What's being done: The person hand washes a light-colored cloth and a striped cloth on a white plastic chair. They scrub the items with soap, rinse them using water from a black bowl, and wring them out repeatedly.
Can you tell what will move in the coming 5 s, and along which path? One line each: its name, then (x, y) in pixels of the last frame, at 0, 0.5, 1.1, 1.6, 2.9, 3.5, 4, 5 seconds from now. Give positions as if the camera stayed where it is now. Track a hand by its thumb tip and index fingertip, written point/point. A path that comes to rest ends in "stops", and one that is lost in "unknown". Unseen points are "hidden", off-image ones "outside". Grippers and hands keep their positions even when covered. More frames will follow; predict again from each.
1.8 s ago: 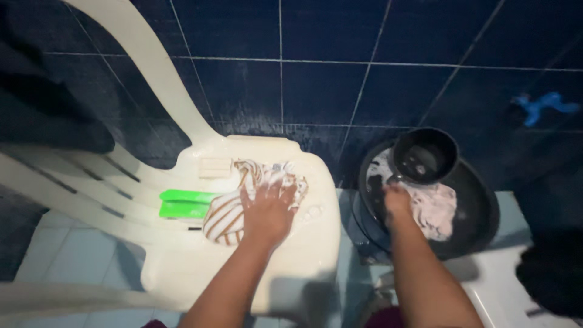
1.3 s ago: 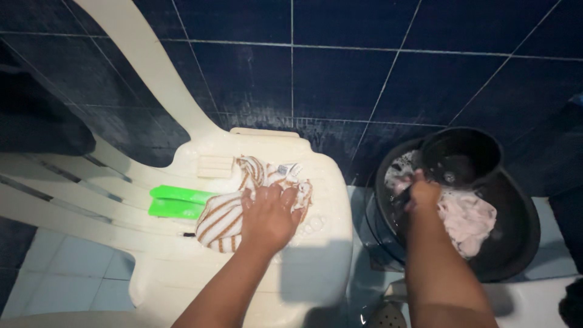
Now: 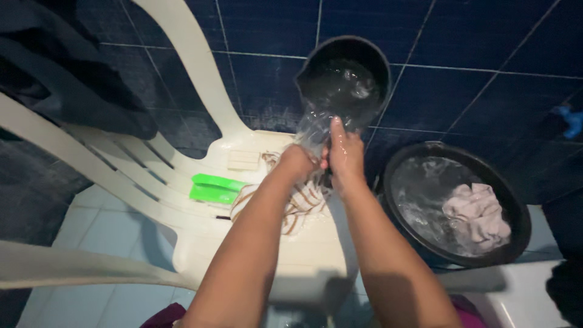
white cloth with brown stripes: (293, 200) (293, 201) (280, 199) (280, 199) (265, 200) (274, 208) (276, 178) (287, 207)
black water dipper: (344, 82) (312, 90) (442, 173) (418, 184) stops
green scrub brush: (216, 189) (216, 189) (202, 189) (247, 143) (199, 220) stops
cream soap bar: (243, 160) (243, 160) (243, 160) hidden hidden (280, 134) (311, 141) (324, 169)
left hand: (315, 166)/(311, 162) (299, 147)/(290, 143) (234, 186)/(235, 172) (237, 149)/(235, 142) (281, 198)/(275, 194) (274, 204)/(271, 189) (267, 82)/(269, 71) (280, 185)/(267, 175)
right hand: (335, 120)/(327, 141) (311, 130)/(314, 144) (424, 162)/(416, 168) (328, 154)/(319, 155) (262, 168)/(256, 158) (280, 148)/(281, 126) (291, 153)/(293, 138) (297, 205)/(302, 194)

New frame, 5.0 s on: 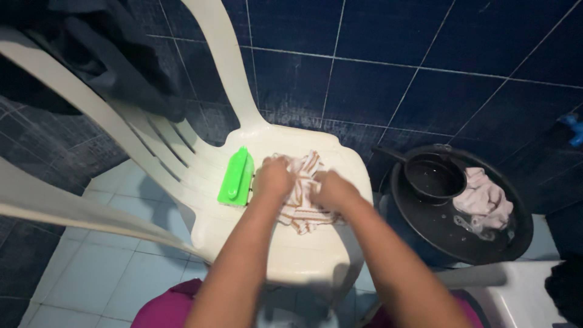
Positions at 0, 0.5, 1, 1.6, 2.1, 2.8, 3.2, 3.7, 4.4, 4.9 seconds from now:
white cloth with brown stripes: (302, 193) (297, 166) (293, 195) (295, 199) (317, 134) (299, 177) (318, 177) (308, 184) (299, 185) (317, 186)
cream soap bar: (339, 158) (343, 170) hidden hidden (395, 68) hidden hidden hidden (343, 181) (332, 145)
left hand: (295, 173)/(283, 164) (252, 105)/(275, 119) (280, 185)/(271, 184) (283, 171)/(284, 170) (249, 119)/(250, 117) (295, 130)/(324, 134) (296, 143)/(327, 139) (291, 151)/(322, 150) (296, 154)/(322, 159) (301, 162)/(334, 163)
right hand: (311, 193)/(315, 183) (331, 174)/(337, 160) (311, 199)/(312, 185) (305, 184)/(311, 181) (399, 32)/(389, 35) (317, 139)/(315, 126) (319, 155)/(312, 147) (299, 166)/(295, 158) (331, 180)/(330, 167) (323, 129)/(321, 123)

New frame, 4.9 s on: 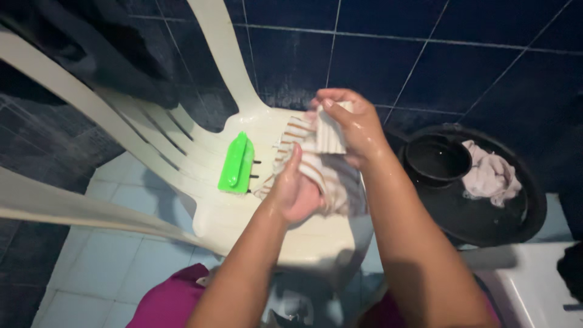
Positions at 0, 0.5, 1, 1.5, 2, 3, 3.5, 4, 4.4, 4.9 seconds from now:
white cloth with brown stripes: (317, 173) (298, 153) (297, 153) (344, 128) (302, 142) (290, 155) (293, 157) (318, 154) (311, 142) (314, 155)
left hand: (300, 147)/(334, 148) (311, 138)/(335, 135) (309, 151)/(316, 140) (310, 103)/(340, 96) (301, 134)/(308, 128) (298, 151)/(308, 150) (303, 149)/(316, 147) (313, 124)/(322, 127) (254, 110)/(298, 101) (292, 143)/(306, 145)
right hand: (322, 112)/(320, 106) (328, 125)/(338, 104) (313, 134)/(319, 113) (361, 144)/(360, 127) (302, 158)/(303, 142) (303, 154)/(305, 142) (302, 149)/(302, 142) (327, 148)/(316, 139) (321, 121)/(320, 107) (301, 153)/(296, 141)

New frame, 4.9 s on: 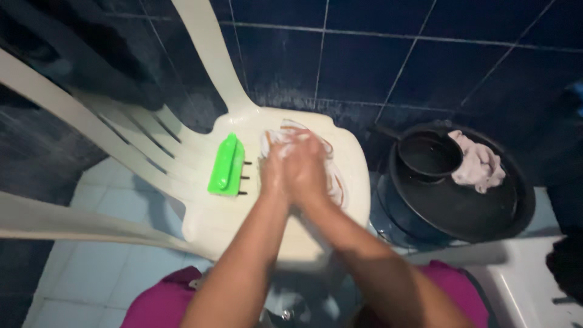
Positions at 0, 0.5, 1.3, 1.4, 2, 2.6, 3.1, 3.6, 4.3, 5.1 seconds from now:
white cloth with brown stripes: (305, 157) (312, 164) (300, 176) (301, 176) (296, 178) (292, 154) (300, 149) (288, 150) (319, 153) (300, 125)
left hand: (283, 145)/(297, 146) (287, 152)/(298, 146) (287, 136)/(292, 135) (289, 140)/(294, 141) (291, 136)/(299, 137) (256, 86)/(290, 94) (257, 122)/(300, 112) (292, 137)/(309, 130) (294, 132)/(304, 130) (244, 88)/(301, 82)
right hand: (292, 156)/(286, 143) (289, 168)/(285, 156) (281, 149)/(283, 128) (295, 134)/(289, 127) (297, 153)/(290, 141) (315, 180)/(325, 159) (310, 106)/(313, 91) (298, 123)/(297, 113) (287, 150)/(279, 138) (329, 100)/(324, 81)

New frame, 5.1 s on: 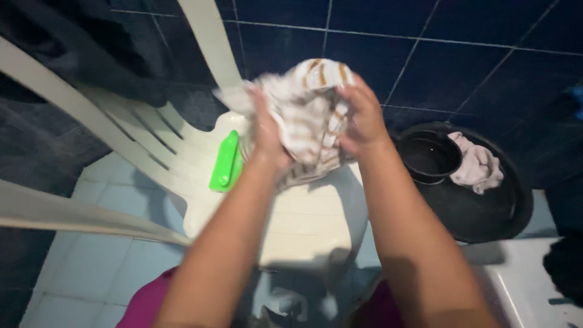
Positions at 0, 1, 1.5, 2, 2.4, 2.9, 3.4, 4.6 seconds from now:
white cloth with brown stripes: (302, 120) (312, 146) (313, 149) (305, 158) (316, 159) (317, 163) (317, 159) (314, 164)
left hand: (248, 83)/(304, 78) (291, 128)/(305, 120) (293, 129)/(309, 122) (285, 121)/(281, 112) (268, 118)/(282, 113) (286, 136)/(299, 128) (278, 129)/(294, 125) (272, 139)/(288, 127)
right hand: (332, 96)/(327, 77) (295, 141)/(286, 123) (297, 147)/(291, 127) (341, 119)/(335, 99) (272, 148)/(272, 121) (276, 154)/(269, 141) (270, 157)/(264, 139) (270, 165)/(260, 148)

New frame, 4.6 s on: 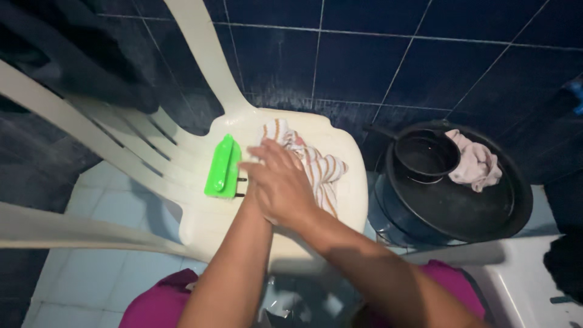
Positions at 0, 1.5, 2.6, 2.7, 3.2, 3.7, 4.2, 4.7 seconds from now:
white cloth with brown stripes: (312, 169) (303, 192) (296, 177) (296, 181) (303, 187) (294, 178) (297, 183) (297, 184)
left hand: (268, 144)/(284, 131) (297, 183)/(295, 165) (290, 133)/(306, 133) (289, 133)/(304, 131) (314, 162)/(320, 156) (250, 121)/(271, 112) (281, 134)/(300, 134) (297, 142)/(307, 142)
right hand: (266, 171)/(256, 154) (314, 128)/(317, 129) (290, 129)/(293, 131) (283, 137)/(289, 136) (301, 122)/(303, 113) (301, 130)/(295, 133) (276, 151)/(277, 150) (303, 133)/(298, 145)

